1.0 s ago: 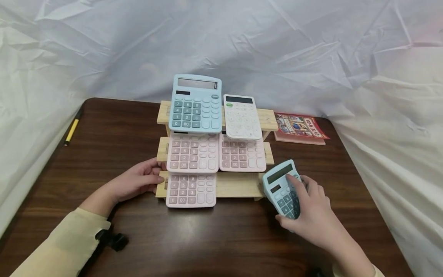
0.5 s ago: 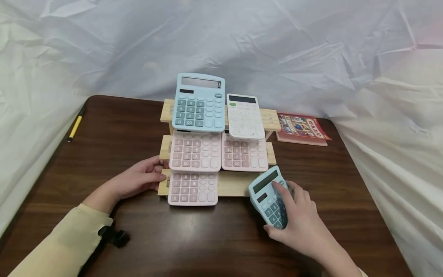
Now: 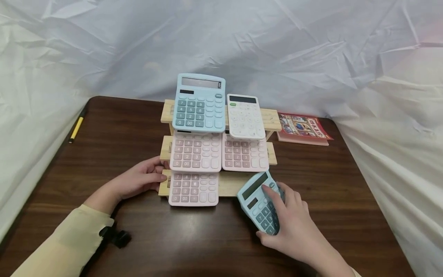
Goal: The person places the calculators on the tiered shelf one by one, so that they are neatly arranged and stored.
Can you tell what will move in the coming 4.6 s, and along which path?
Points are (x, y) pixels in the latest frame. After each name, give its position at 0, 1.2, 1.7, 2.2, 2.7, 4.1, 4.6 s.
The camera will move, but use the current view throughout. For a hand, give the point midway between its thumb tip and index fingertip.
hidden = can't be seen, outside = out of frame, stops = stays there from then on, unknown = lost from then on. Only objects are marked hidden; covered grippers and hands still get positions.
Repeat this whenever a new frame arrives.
light blue calculator: (264, 205) (247, 194) (247, 193) (243, 189) (241, 184) stops
right hand: (261, 211) (245, 201) (252, 210) (249, 207) (242, 201) (243, 198) (245, 197)

